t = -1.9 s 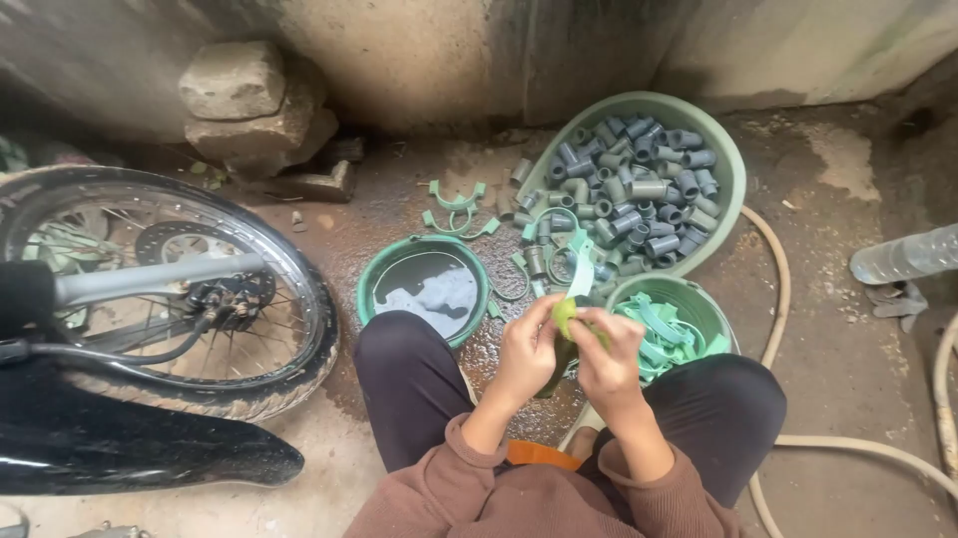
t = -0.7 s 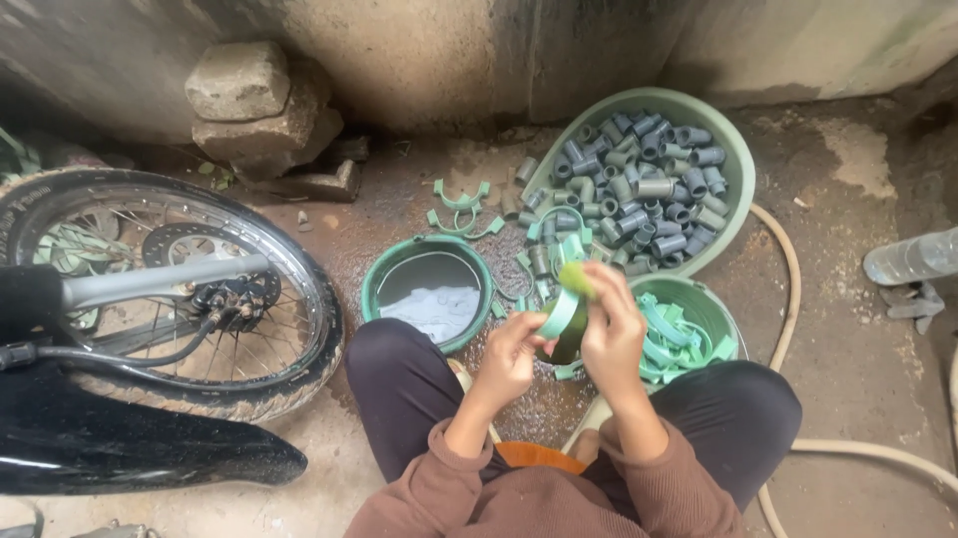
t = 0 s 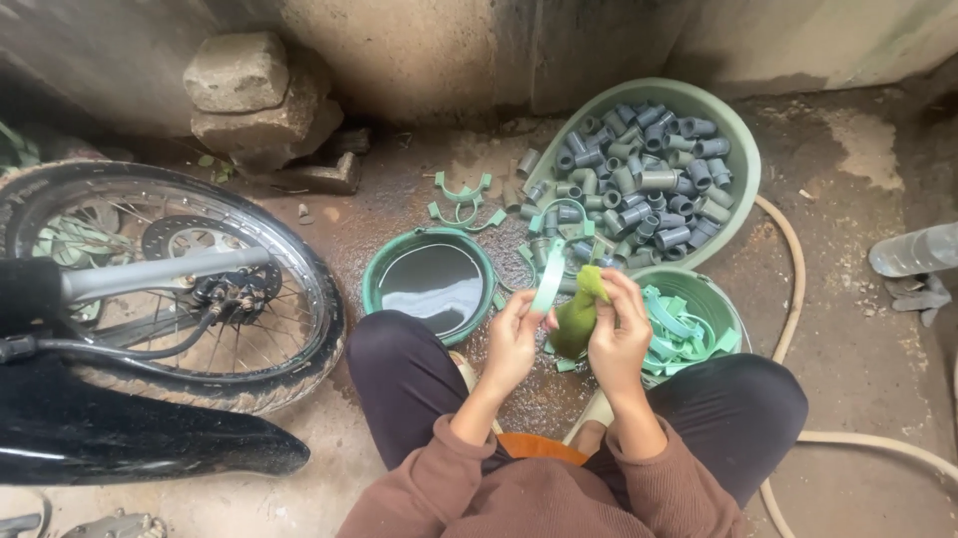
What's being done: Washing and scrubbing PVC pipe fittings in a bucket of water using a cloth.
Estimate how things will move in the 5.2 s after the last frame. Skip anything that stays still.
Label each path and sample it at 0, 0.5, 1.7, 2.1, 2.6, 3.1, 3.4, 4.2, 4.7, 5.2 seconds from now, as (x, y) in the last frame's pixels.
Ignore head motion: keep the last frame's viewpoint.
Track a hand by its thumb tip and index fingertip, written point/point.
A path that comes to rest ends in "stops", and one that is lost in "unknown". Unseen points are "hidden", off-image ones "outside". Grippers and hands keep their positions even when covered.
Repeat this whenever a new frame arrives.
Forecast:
mint green plastic pipe clamp: (549, 281) (560, 310) (525, 284) (519, 294) (522, 304) (523, 303) (519, 303) (520, 308) (517, 309) (517, 298)
green scrubbing cloth: (578, 314) (574, 305) (535, 312) (539, 339) (569, 329) (568, 347) (583, 345) (584, 342) (582, 350) (585, 351)
left hand: (540, 309)/(553, 297) (550, 322)/(564, 314) (512, 311)/(540, 288) (510, 301)/(515, 292) (502, 289)/(511, 276) (494, 286)/(506, 272) (492, 286)/(504, 274) (500, 293)/(511, 282) (493, 291)/(505, 278) (482, 285)/(493, 272)
right hand: (604, 293)/(590, 283) (592, 289)/(568, 285) (552, 312)/(536, 313) (539, 345)/(533, 344) (601, 309)/(593, 305) (602, 314)/(592, 306) (568, 326)/(574, 314) (561, 334)/(559, 327) (566, 336)/(561, 330) (578, 334)/(583, 299)

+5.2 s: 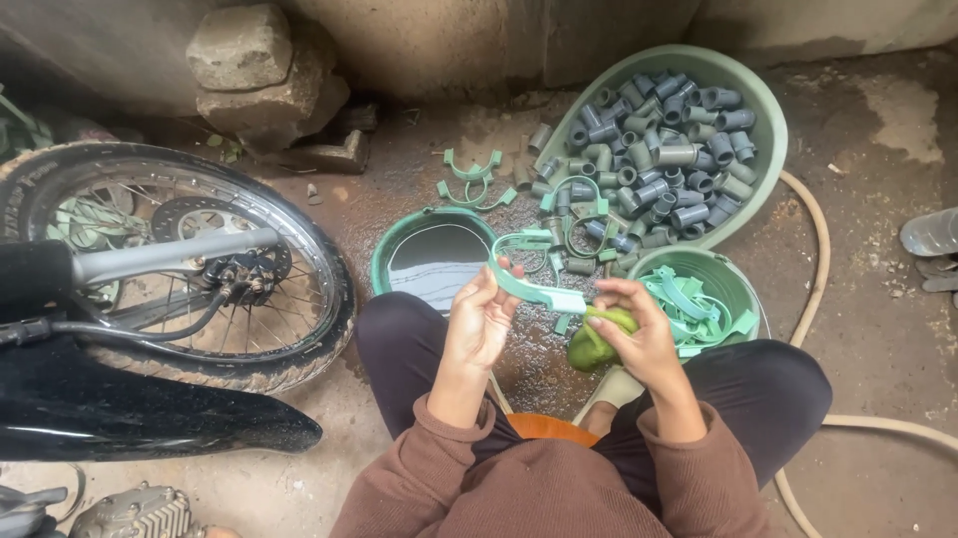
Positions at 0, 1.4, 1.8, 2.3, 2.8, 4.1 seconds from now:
mint green plastic pipe clamp: (527, 284) (572, 285) (568, 282) (572, 286) (566, 281) (561, 306)
green scrubbing cloth: (597, 338) (591, 322) (595, 313) (582, 346) (578, 342) (587, 291)
left hand: (491, 272)/(502, 257) (557, 296)/(571, 316) (548, 299)/(564, 316) (551, 306)/(567, 322) (544, 301)/(560, 318) (549, 301)/(569, 323)
right hand: (590, 320)/(595, 284) (611, 264)/(615, 269) (623, 258)/(627, 264) (601, 289)/(605, 282) (577, 301)/(584, 298) (583, 276)/(579, 271)

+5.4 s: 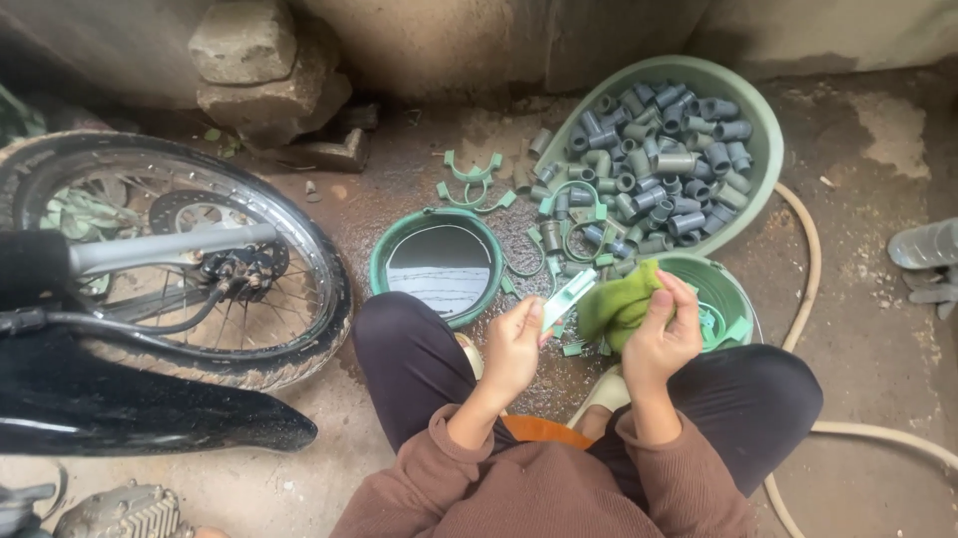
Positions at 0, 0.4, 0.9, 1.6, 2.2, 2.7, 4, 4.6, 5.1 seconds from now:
mint green plastic pipe clamp: (564, 299) (554, 311) (547, 313) (559, 301) (554, 274) (559, 320) (563, 297) (574, 307) (565, 309)
green scrubbing cloth: (618, 303) (568, 286) (577, 280) (593, 305) (601, 314) (606, 289) (598, 282) (602, 297) (577, 296)
left hand: (538, 304)/(561, 322) (540, 293)/(564, 324) (529, 302)/(547, 326) (525, 297)/(548, 320) (513, 293)/(540, 310) (529, 339)/(561, 360) (561, 337)/(563, 352) (571, 344)/(576, 348) (563, 359)/(571, 358)
right hand: (667, 288)/(659, 276) (579, 290)/(566, 276) (581, 306)/(569, 299) (619, 276)/(613, 271) (620, 309)/(629, 282) (599, 301)/(590, 291) (596, 279)/(590, 266) (570, 342)/(582, 323) (592, 293)/(597, 289)

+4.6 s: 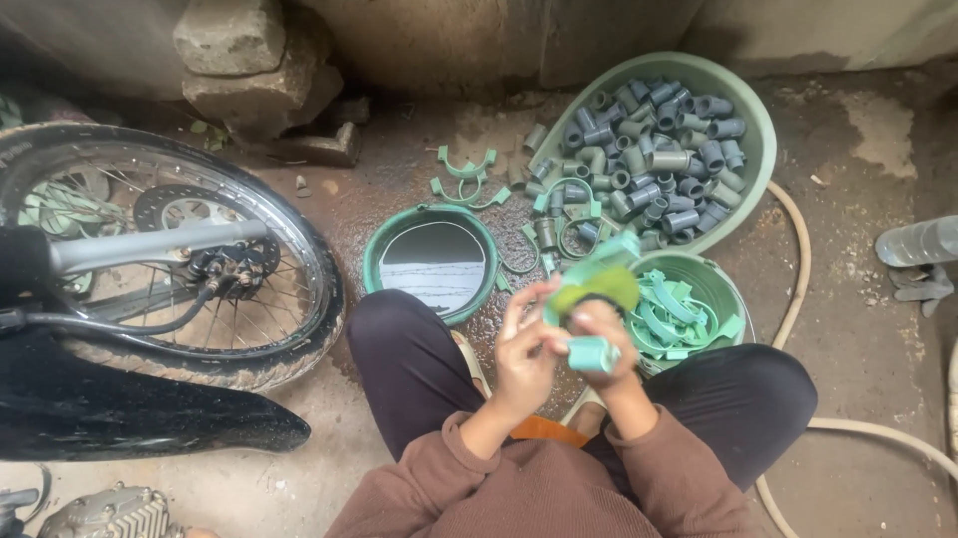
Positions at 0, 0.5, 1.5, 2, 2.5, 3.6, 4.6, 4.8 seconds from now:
mint green plastic pipe clamp: (569, 302) (560, 303) (559, 304) (547, 304) (527, 316) (527, 319) (549, 315) (545, 305)
green scrubbing cloth: (596, 291) (571, 291) (571, 279) (559, 307) (528, 330) (523, 314) (541, 341) (543, 337)
left hand: (567, 338)/(571, 343) (559, 354)/(567, 353) (565, 352)/(566, 345) (524, 344)/(545, 355) (478, 301)/(510, 292) (477, 288)/(534, 272) (543, 281)/(549, 267) (524, 274)/(533, 255)
right hand: (564, 337)/(576, 318) (586, 288)/(591, 284) (555, 296)/(557, 307) (578, 294)/(572, 299) (518, 357)/(512, 358) (548, 326)/(538, 317) (561, 345)/(538, 345) (559, 357)/(543, 363)

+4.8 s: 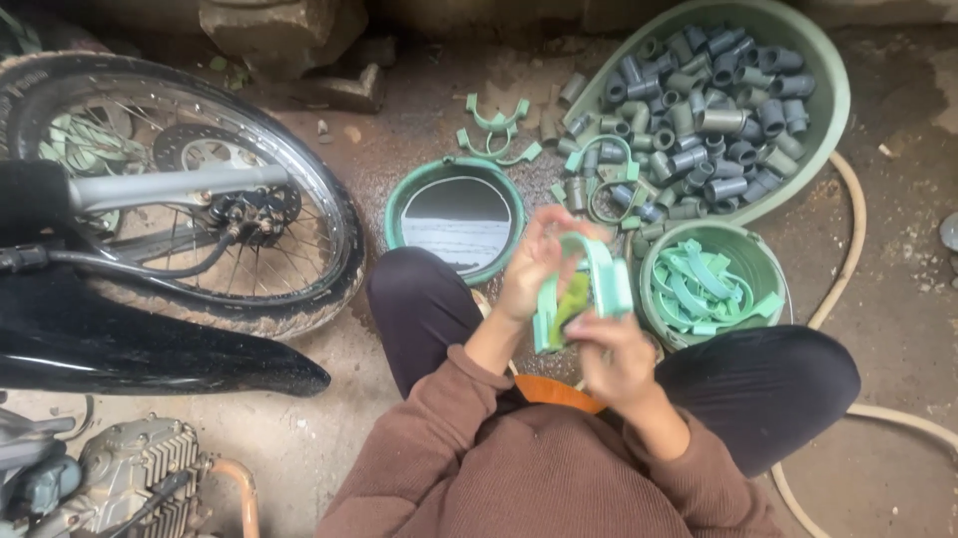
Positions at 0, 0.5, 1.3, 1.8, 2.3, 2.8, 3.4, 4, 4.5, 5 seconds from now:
mint green plastic pipe clamp: (576, 273) (574, 273) (610, 262) (603, 262) (612, 295) (579, 285) (598, 292) (596, 296) (600, 310) (508, 284)
green scrubbing cloth: (570, 306) (581, 341) (586, 337) (583, 325) (584, 347) (576, 331) (590, 334) (588, 340) (583, 340) (590, 331)
left hand: (556, 239)/(567, 219) (533, 226)/(570, 222) (567, 229)/(607, 219) (544, 227)/(591, 219) (562, 257)/(599, 252) (517, 257)/(553, 240) (541, 264)/(571, 250) (564, 268)/(578, 259) (543, 272)/(574, 271) (483, 276)/(497, 225)
right hand: (585, 328)/(569, 333) (617, 329)/(638, 289) (600, 316)/(600, 295) (574, 326)/(576, 310) (593, 318)/(581, 305) (612, 313)/(613, 301) (593, 308)/(597, 302) (589, 308)/(594, 311) (589, 301)/(590, 303) (614, 315)/(623, 321)

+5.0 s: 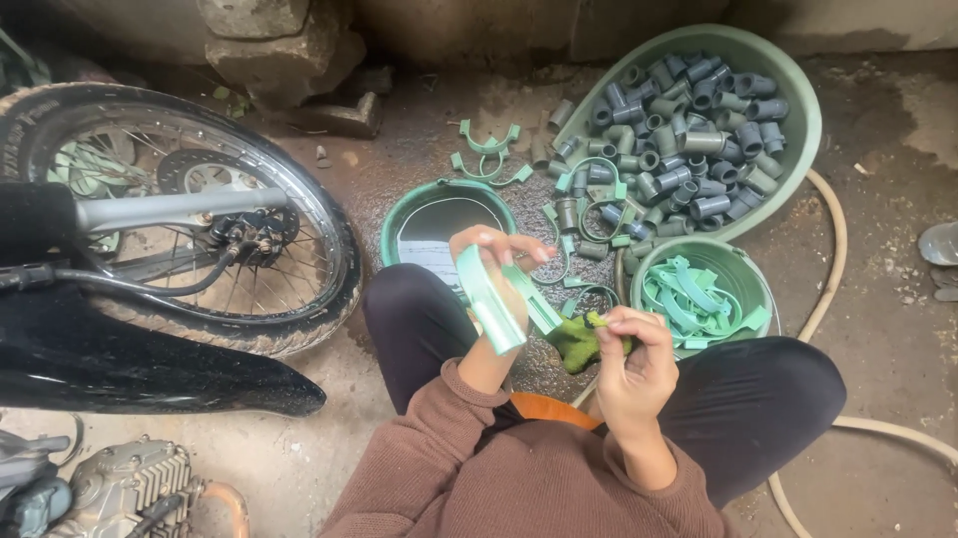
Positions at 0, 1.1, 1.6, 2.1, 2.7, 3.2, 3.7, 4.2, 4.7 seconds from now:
mint green plastic pipe clamp: (497, 296) (520, 260) (555, 299) (561, 290) (562, 297) (547, 272) (568, 249) (550, 209) (567, 226)
green scrubbing cloth: (579, 341) (560, 334) (635, 274) (575, 271) (664, 285) (546, 256) (574, 292) (603, 303) (589, 311)
left hand: (473, 288)/(486, 240) (500, 234)/(504, 212) (543, 271)/(567, 257) (555, 284)/(576, 265) (574, 296)/(582, 260) (523, 277)/(541, 249) (542, 259)/(539, 234) (506, 240)/(523, 208) (504, 249)/(525, 208)
right hand: (602, 324)/(610, 330) (580, 295)/(585, 291) (633, 274)/(650, 259) (606, 249)/(617, 244) (563, 288)/(563, 251) (578, 248)/(570, 235) (605, 259)/(610, 258) (618, 279)/(608, 254) (596, 289)/(608, 277)

